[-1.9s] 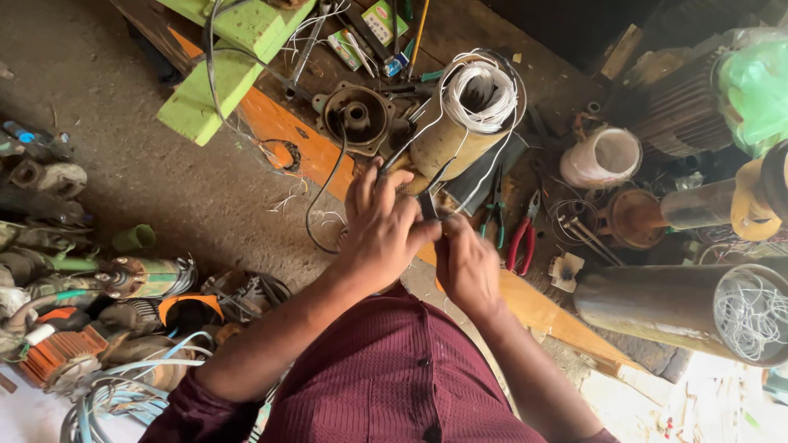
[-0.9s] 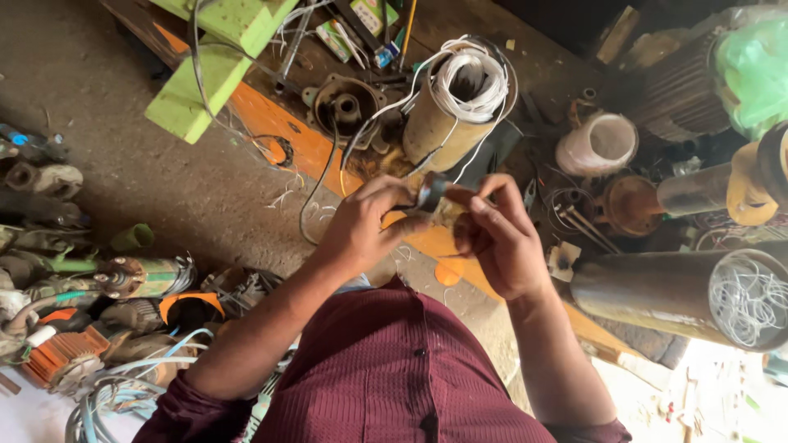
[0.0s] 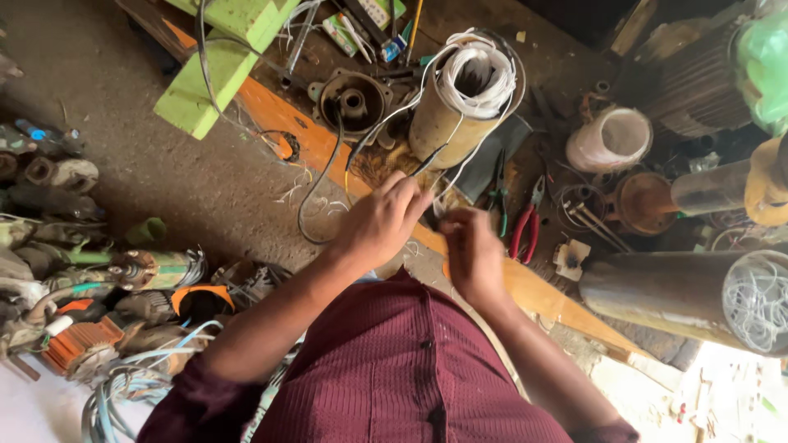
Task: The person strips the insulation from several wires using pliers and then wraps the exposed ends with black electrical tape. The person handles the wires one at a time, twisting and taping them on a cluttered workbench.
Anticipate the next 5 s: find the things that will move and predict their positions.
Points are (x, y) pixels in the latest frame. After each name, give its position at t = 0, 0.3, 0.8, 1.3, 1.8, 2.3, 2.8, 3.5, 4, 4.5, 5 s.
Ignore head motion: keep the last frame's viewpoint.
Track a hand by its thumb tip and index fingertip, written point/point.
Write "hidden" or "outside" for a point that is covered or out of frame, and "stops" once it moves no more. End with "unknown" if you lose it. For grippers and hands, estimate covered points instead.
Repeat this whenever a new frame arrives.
black electrical tape roll: (435, 219) (429, 173) (428, 175) (457, 219) (488, 267) (471, 241) (496, 226) (443, 231) (435, 263) (468, 227) (447, 254)
black cable with spliced motor wires: (431, 201) (444, 186) (441, 191) (438, 203) (431, 191) (423, 209) (407, 203) (405, 214) (412, 215) (423, 219) (391, 201)
left hand: (431, 194)/(417, 197) (430, 197)/(412, 199) (427, 200)/(413, 198) (443, 196)/(425, 197) (430, 177)/(426, 196) (420, 186)/(429, 198) (402, 213)/(402, 199) (373, 205)/(372, 196) (407, 255)/(404, 237) (411, 233)/(399, 225) (372, 212)/(363, 202)
right hand: (451, 220)/(455, 213) (474, 188)/(479, 185) (474, 183)/(474, 182) (443, 217)/(437, 199) (499, 249)/(471, 271) (484, 223)/(475, 216) (483, 216)/(489, 211) (444, 248)/(441, 248) (432, 289)/(436, 278) (475, 247)/(467, 240) (446, 270)/(442, 268)

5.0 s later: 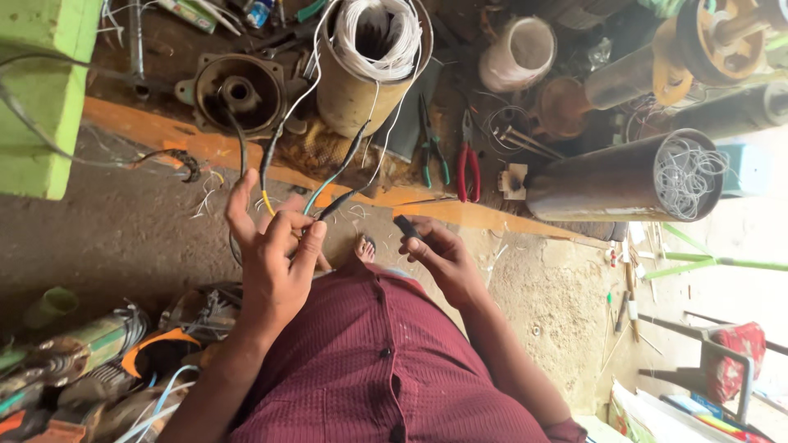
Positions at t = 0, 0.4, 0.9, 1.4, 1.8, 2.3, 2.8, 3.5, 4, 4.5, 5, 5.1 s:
black electrical tape roll: (406, 228) (427, 182) (454, 138) (454, 138) (454, 138) (454, 138) hidden hidden (346, 236) (353, 244) (355, 259) (354, 258)
black cable with spliced motor wires: (335, 206) (361, 214) (340, 155) (348, 172) (329, 182) (337, 201) (321, 203) (333, 184) (331, 185) (333, 194) (346, 185) (335, 184)
left hand: (318, 223)/(304, 216) (329, 182)/(287, 129) (348, 177)/(336, 182) (327, 218)/(319, 222) (328, 203)/(311, 229) (325, 229)/(311, 221) (306, 235)/(304, 216) (309, 246)/(308, 233) (317, 253)/(320, 234) (346, 264)/(330, 243) (331, 256)/(322, 253) (327, 260)/(314, 256)
right hand: (411, 244)/(405, 243) (424, 195)/(428, 181) (410, 135)/(430, 55) (374, 164)/(346, 144) (360, 183)/(318, 159) (356, 187)/(348, 183) (341, 204)/(325, 173) (443, 139)/(449, 117) (368, 251)/(362, 245) (360, 267)/(366, 249) (361, 276)/(364, 251) (365, 281)/(367, 256)

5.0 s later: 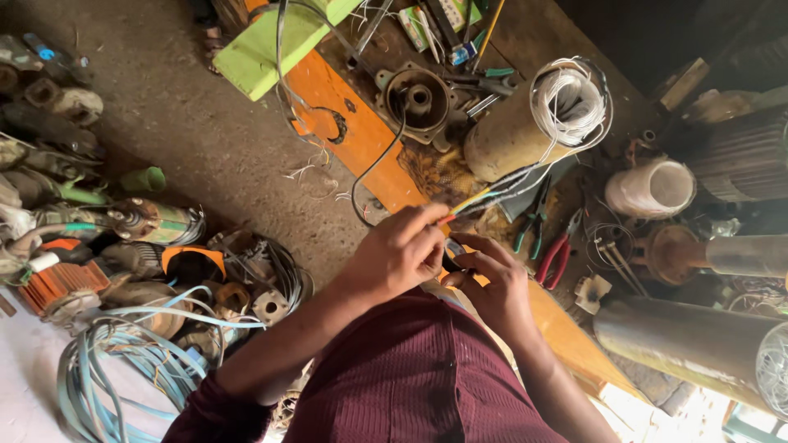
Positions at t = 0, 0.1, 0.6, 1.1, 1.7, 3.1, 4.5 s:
black electrical tape roll: (451, 260) (450, 258) (438, 229) (436, 212) (427, 189) hidden (472, 209)
black cable with spliced motor wires: (492, 193) (484, 188) (470, 200) (464, 203) (457, 205) (466, 198) (462, 186)
left hand: (438, 244)/(436, 236) (433, 246)/(429, 234) (419, 238)/(411, 194) (430, 237)/(417, 233) (434, 207)/(417, 224) (445, 189)/(434, 209) (450, 220)/(452, 178)
right hand: (443, 279)/(456, 261) (444, 284)/(457, 266) (439, 242)/(448, 231) (440, 232)/(448, 208) (470, 222)/(480, 200) (450, 230)/(460, 214) (492, 188)/(485, 156)

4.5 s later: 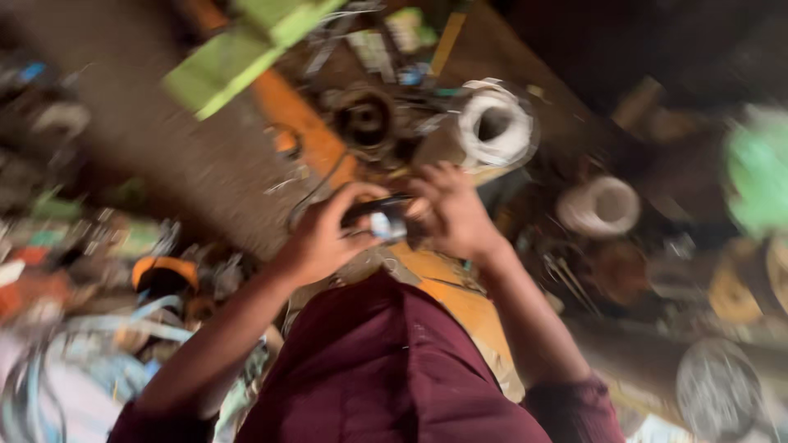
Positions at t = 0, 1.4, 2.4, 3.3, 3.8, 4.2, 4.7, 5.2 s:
black electrical tape roll: (387, 226) (386, 183) (421, 222) (428, 224) (407, 175) (406, 173) (405, 165) (406, 165)
black cable with spliced motor wires: (388, 203) (397, 194) (417, 202) (419, 200) (422, 193) (421, 189) (421, 188) (413, 182)
left hand: (376, 237)/(374, 196) (394, 208)/(374, 196) (407, 190)/(397, 208) (404, 209)/(401, 199) (412, 192)/(405, 182) (413, 188)/(404, 184) (412, 187)/(400, 184) (408, 182)/(392, 170)
right hand: (421, 206)/(413, 174) (399, 184)/(400, 183) (432, 222)/(440, 217) (449, 207)/(465, 203) (433, 199)/(433, 185) (437, 198)/(430, 184) (456, 193)/(456, 173) (419, 192)/(418, 176)

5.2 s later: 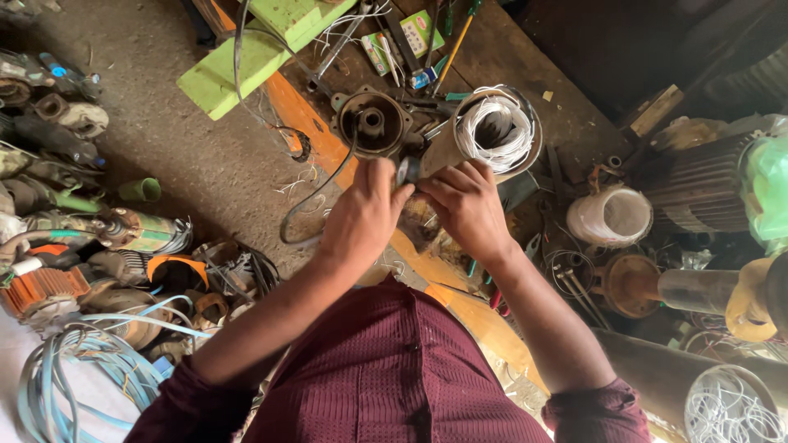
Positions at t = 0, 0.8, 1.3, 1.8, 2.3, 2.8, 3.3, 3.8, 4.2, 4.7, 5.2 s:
black electrical tape roll: (408, 171) (419, 192) (412, 217) (419, 186) (427, 172) (449, 208) (451, 208) (430, 159) (425, 149) (444, 182) (444, 199)
black cable with spliced motor wires: (415, 188) (398, 202) (411, 206) (435, 202) (415, 195) (430, 188) (442, 191) (446, 178) (442, 165) (427, 168) (436, 175)
left hand: (409, 188)/(394, 176) (416, 213)/(402, 194) (419, 226)/(410, 196) (432, 193)/(426, 201) (431, 201)/(421, 194) (417, 199)/(415, 188) (438, 191)/(422, 188) (439, 178)/(420, 181) (434, 160)/(417, 150) (428, 164)/(421, 168) (433, 162)/(416, 182)
right hand: (421, 198)/(421, 183) (417, 194)/(433, 164) (430, 218)/(421, 207) (442, 217)/(458, 210) (441, 193)/(458, 176) (479, 194)/(480, 178) (444, 216)/(453, 205) (463, 182)/(459, 170) (467, 174)/(452, 164) (438, 198)/(455, 150) (429, 202)/(443, 193)

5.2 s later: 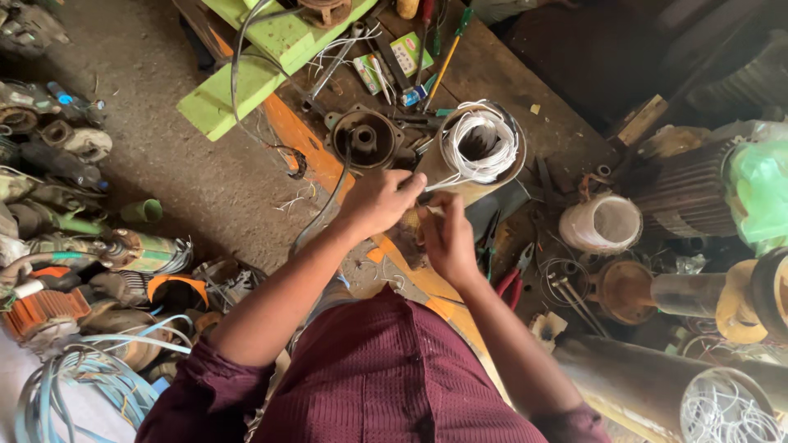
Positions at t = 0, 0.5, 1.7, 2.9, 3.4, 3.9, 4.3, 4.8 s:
black electrical tape roll: (435, 210) (422, 172) (438, 199) hidden (440, 250) (380, 278) (373, 265) (348, 254)
black cable with spliced motor wires: (427, 188) (434, 183) (436, 185) (442, 185) (399, 204) (399, 204) (402, 221) (394, 222)
left hand: (423, 175)/(407, 195) (439, 175)/(418, 194) (437, 173)/(423, 178) (438, 175)/(427, 180) (400, 243)/(398, 229) (368, 263)/(360, 255) (317, 243)/(321, 230) (336, 246)/(336, 230)
right hand: (420, 214)/(434, 205) (455, 195)/(465, 183) (463, 197)/(478, 200) (452, 197)/(445, 194) (443, 267)/(437, 255) (378, 302)/(391, 288) (374, 279)/(376, 273) (352, 275)/(352, 264)

